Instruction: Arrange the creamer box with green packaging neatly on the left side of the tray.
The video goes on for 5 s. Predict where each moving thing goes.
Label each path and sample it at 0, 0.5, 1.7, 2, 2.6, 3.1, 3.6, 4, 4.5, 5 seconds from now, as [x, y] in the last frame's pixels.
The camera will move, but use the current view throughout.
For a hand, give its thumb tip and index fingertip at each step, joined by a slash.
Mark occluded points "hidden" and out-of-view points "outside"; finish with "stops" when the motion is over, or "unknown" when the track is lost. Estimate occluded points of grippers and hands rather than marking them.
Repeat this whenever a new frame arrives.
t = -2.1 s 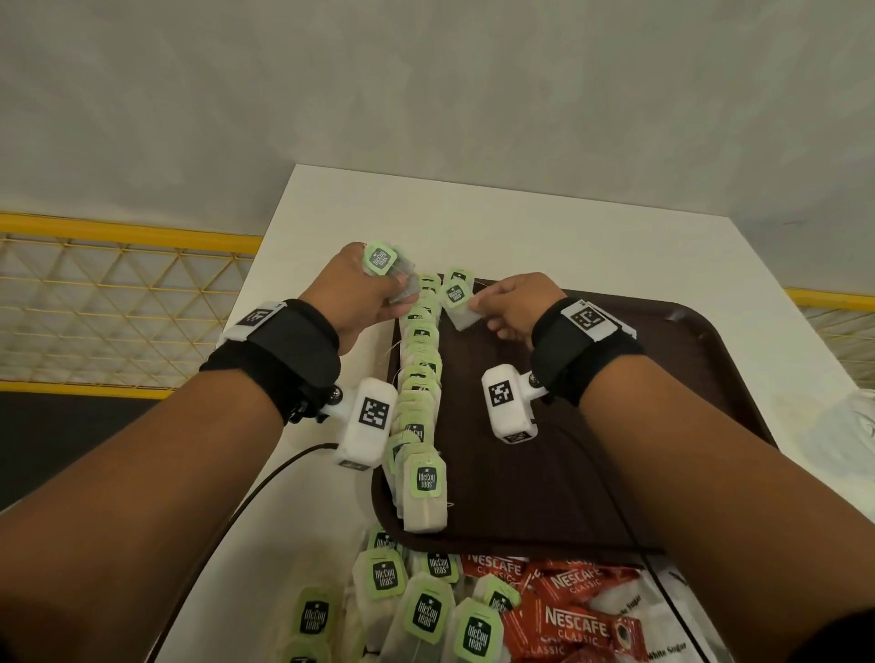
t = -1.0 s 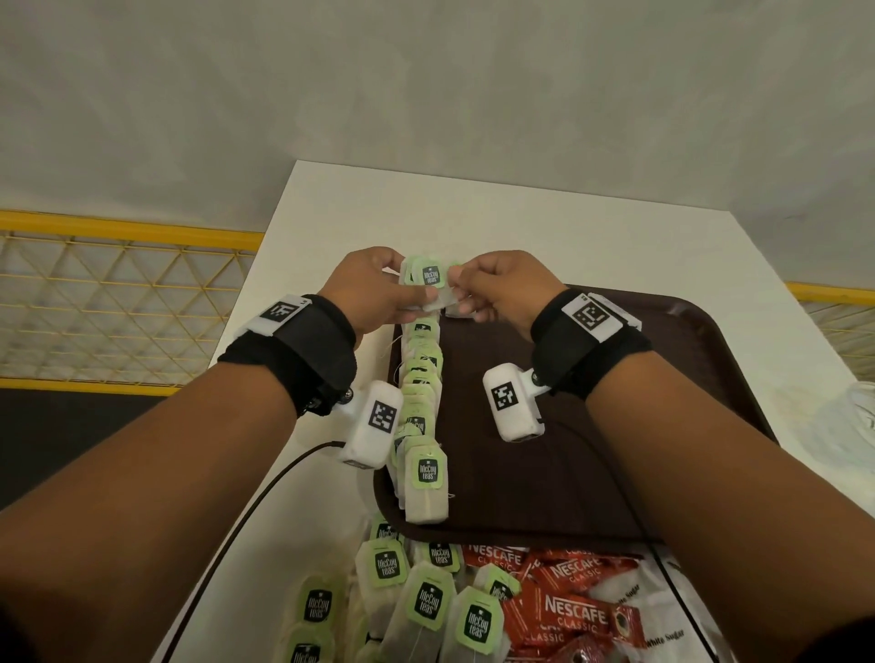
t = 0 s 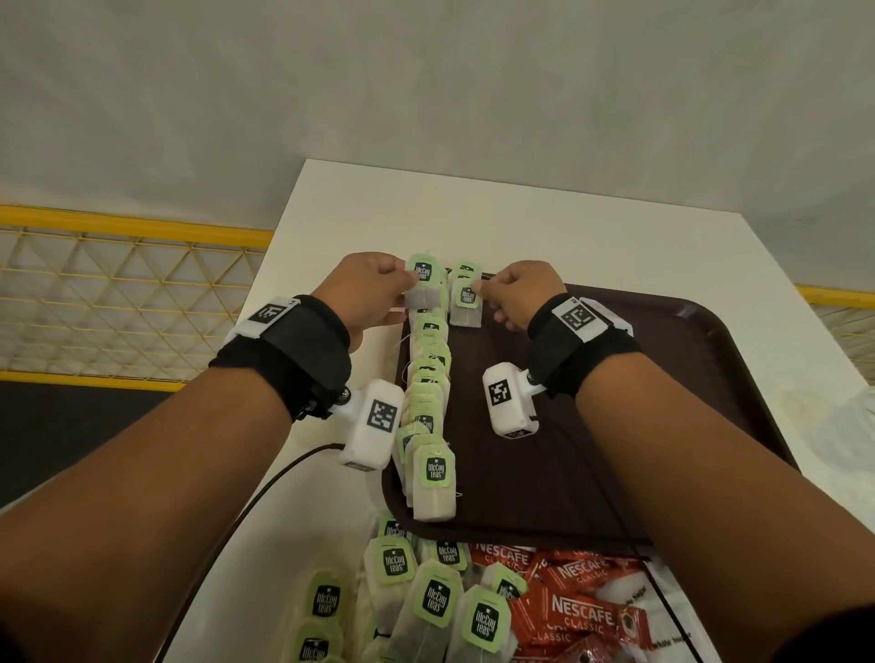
green-tagged tea bag: [424, 280] [470, 307] stops
green-tagged tea bag: hidden hidden [474, 639] [481, 640] [514, 593] [531, 528] [506, 428] [488, 348] [467, 313] [497, 305]
green-tagged tea bag: hidden hidden hidden [426, 582] [428, 571] [449, 512] [452, 381] [446, 314] [418, 285] [408, 275]
left hand: [415, 271]/[419, 275] [424, 274]/[432, 274] [442, 609]/[371, 519] [441, 628]/[404, 568] [441, 606]/[431, 574] [472, 536]/[477, 495] [475, 392]/[493, 368] [461, 317]/[487, 320] [455, 317]/[461, 295] [425, 314]/[425, 288]
right hand: [470, 280]/[488, 300] [475, 309]/[483, 315] [475, 651]/[532, 592] [477, 651]/[492, 588] [530, 577]/[517, 556] [545, 507]/[523, 484] [510, 408]/[516, 387] [491, 330]/[504, 322] [474, 309]/[483, 295] [503, 301]/[494, 298]

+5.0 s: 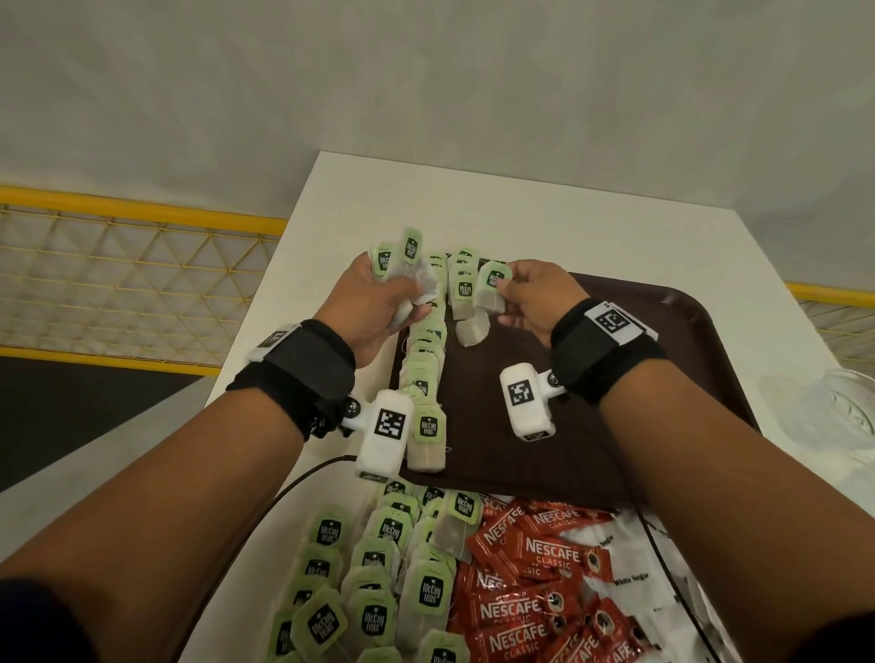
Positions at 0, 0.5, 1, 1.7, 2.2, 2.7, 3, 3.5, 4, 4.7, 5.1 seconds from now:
green-tagged tea bag: [491, 286] [490, 284] [511, 241] [472, 249] [476, 304] [460, 302] [460, 302] [461, 292] [463, 282] hidden hidden
green-tagged tea bag: [472, 328] [476, 321] [485, 317] [455, 305] [405, 288] [401, 293] [414, 297] [442, 295] [463, 313] [462, 321] [461, 327]
green-tagged tea bag: hidden hidden hidden hidden hidden hidden hidden hidden [414, 297] [439, 306] [448, 299]
green-tagged tea bag: [409, 254] [408, 255] [441, 269] [426, 270] [378, 258] [375, 262] [390, 264] [407, 265] [384, 267] [410, 270] [399, 260]
left hand: [423, 290]/[425, 267] [432, 292]/[435, 272] [470, 310]/[468, 285] [456, 301]/[456, 286] [408, 288]/[408, 274] [404, 295]/[400, 277] [414, 296]/[406, 277] [427, 288]/[427, 277] [404, 289]/[404, 281] [432, 290]/[443, 277] [416, 283]/[424, 276]
right hand: [497, 282]/[489, 279] [494, 280]/[480, 276] [512, 242]/[492, 235] [479, 246]/[480, 241] [483, 302]/[490, 300] [466, 298]/[474, 297] [468, 292]/[479, 297] [449, 298]/[457, 290] [476, 317]/[478, 315] [442, 304]/[452, 303] [472, 306]/[475, 298]

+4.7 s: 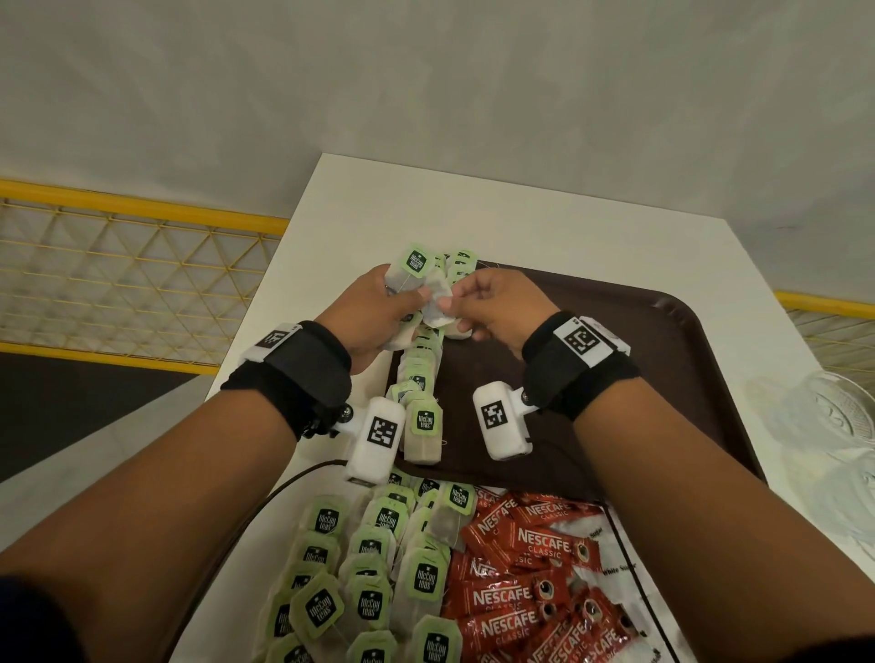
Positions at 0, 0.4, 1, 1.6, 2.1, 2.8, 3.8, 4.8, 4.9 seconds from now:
green-tagged tea bag: [437, 303] [446, 297] [446, 300] [448, 302] [455, 361] [465, 350] [457, 323] hidden hidden
green-tagged tea bag: [410, 268] [399, 259] [417, 264] [419, 266] [413, 275] [407, 276] [424, 284] [457, 334] [457, 334]
left hand: [431, 288]/[442, 276] [416, 281]/[423, 274] [432, 289]/[446, 280] [435, 284]/[432, 274] [428, 295]/[428, 286] [423, 289]/[422, 289] [414, 297]/[427, 298] [403, 300]/[417, 307] [406, 301]/[418, 309]
right hand: [440, 302]/[450, 301] [469, 304]/[472, 297] [469, 292]/[462, 279] [479, 287]/[481, 281] [461, 343]/[464, 333] [471, 353]/[478, 345] [448, 281]/[458, 301] [460, 329]/[476, 325] [461, 315]/[478, 323]

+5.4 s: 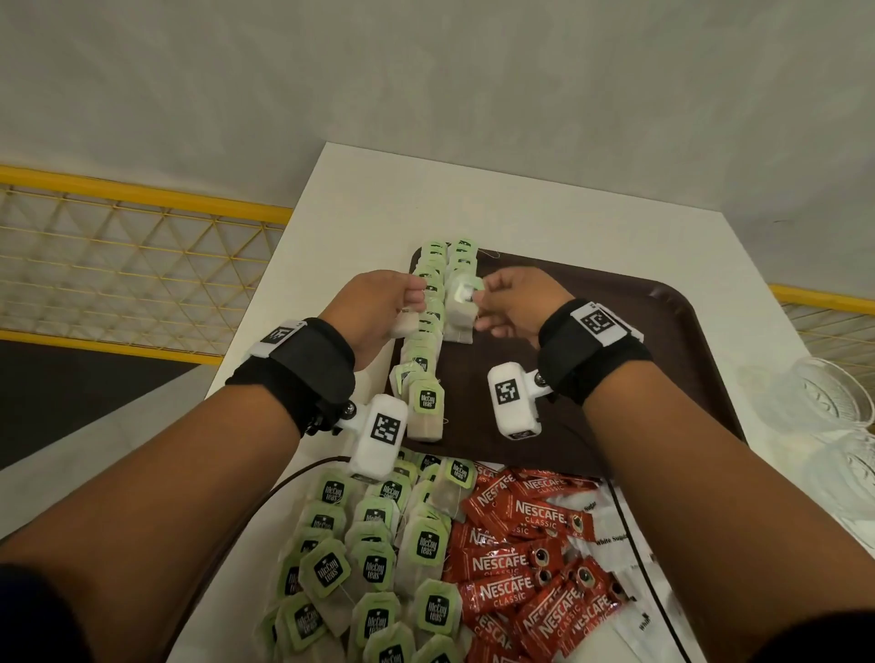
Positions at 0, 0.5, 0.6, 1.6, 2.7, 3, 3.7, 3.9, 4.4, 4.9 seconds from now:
green-tagged tea bag: [463, 299] [458, 329] [458, 330] hidden hidden hidden hidden hidden hidden hidden
green-tagged tea bag: [406, 321] [423, 316] [423, 314] [459, 337] [456, 346] stops
bunch of green-tagged tea bags: hidden hidden hidden hidden [333, 509] [336, 523] [386, 387] [417, 380] [442, 366] [428, 355]
green-tagged tea bag: hidden hidden hidden hidden [372, 529] [375, 538] [456, 410] [493, 379] [478, 358] [451, 363]
left hand: [400, 295]/[427, 289] [422, 306]/[410, 283] [425, 301]/[413, 278] [409, 282]/[407, 273] [341, 571]/[327, 464] [345, 566]/[330, 501] [398, 370]/[399, 361] [421, 356]/[426, 348] [453, 335]/[470, 330] [456, 376]/[446, 342]
right hand: [471, 297]/[475, 295] [464, 321]/[474, 324] [465, 304]/[474, 310] [459, 339]/[475, 347] [372, 586]/[374, 486] [373, 559]/[378, 514] [467, 382]/[458, 371] [502, 360]/[485, 333] [485, 349]/[479, 321] [478, 344]/[487, 333]

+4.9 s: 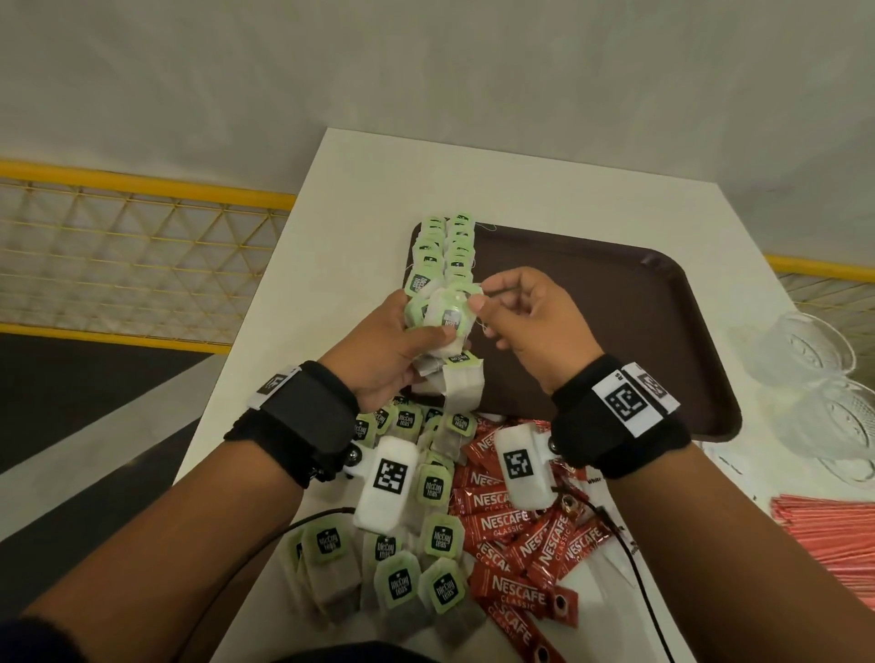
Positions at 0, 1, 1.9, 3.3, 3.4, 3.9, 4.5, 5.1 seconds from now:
bunch of green-tagged tea bags: [429, 314] [400, 302] [396, 303] [386, 304] [384, 303] [385, 305] [403, 304] [392, 307]
green-tagged tea bag: [463, 381] [483, 331] [457, 320] [459, 331] [458, 330] [453, 325] [453, 332] hidden
green-tagged tea bag: [450, 320] [408, 298] [402, 298] [389, 295] [387, 293] [388, 295] [422, 296] [461, 322]
left hand: [455, 331]/[445, 303] [416, 306]/[401, 289] [410, 306]/[395, 288] [393, 301]/[387, 291] [391, 300]/[384, 289] [392, 302]/[387, 290] [432, 305]/[416, 285] [403, 295]/[402, 289]
right hand: [474, 300]/[483, 290] [471, 304]/[484, 307] [458, 311]/[473, 303] [467, 321]/[473, 306] [463, 335]/[462, 321] [465, 325]/[456, 312] [425, 298]/[445, 289] [471, 319]/[467, 309]

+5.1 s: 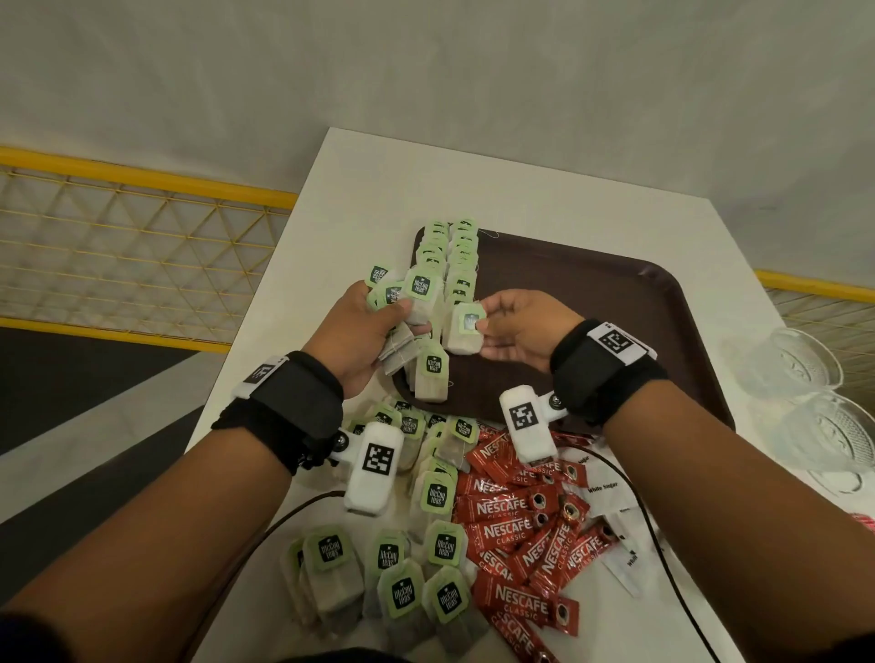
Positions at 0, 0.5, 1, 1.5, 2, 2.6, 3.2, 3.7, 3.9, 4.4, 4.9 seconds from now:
bunch of green-tagged tea bags: [398, 312] [393, 313] [405, 317] [403, 319] [389, 307] [380, 314] [408, 329] [396, 335] [401, 335] [436, 353] [421, 355]
green-tagged tea bag: [465, 328] [459, 337] [458, 344] [457, 353] [457, 353] hidden hidden hidden hidden hidden hidden
green-tagged tea bag: [421, 293] [418, 294] [437, 306] [434, 314] [446, 303] [459, 348] [463, 364] hidden hidden hidden hidden
green-tagged tea bag: hidden hidden hidden hidden [402, 291] [398, 301] [445, 334] [464, 363] [463, 364] [465, 378] [465, 378]
green-tagged tea bag: hidden hidden hidden hidden hidden hidden [411, 296] [399, 303] [408, 305] [454, 324] [478, 335]
left hand: [409, 300]/[408, 294] [407, 300]/[409, 295] [423, 309]/[416, 303] [424, 313]/[420, 302] [397, 284]/[399, 288] [387, 289]/[386, 295] [435, 315]/[435, 316] [410, 321]/[413, 326] [409, 330]/[422, 330] [456, 350]/[446, 326] [435, 337]/[432, 329]
right hand: [475, 326]/[471, 316] [471, 336]/[473, 321] [442, 297]/[450, 306] [442, 293]/[448, 296] [452, 304]/[452, 302] [462, 346]/[473, 344] [442, 330]/[455, 328] [467, 362]/[476, 361] [465, 356]/[479, 357] [476, 268]/[464, 321] [480, 325]/[487, 326]

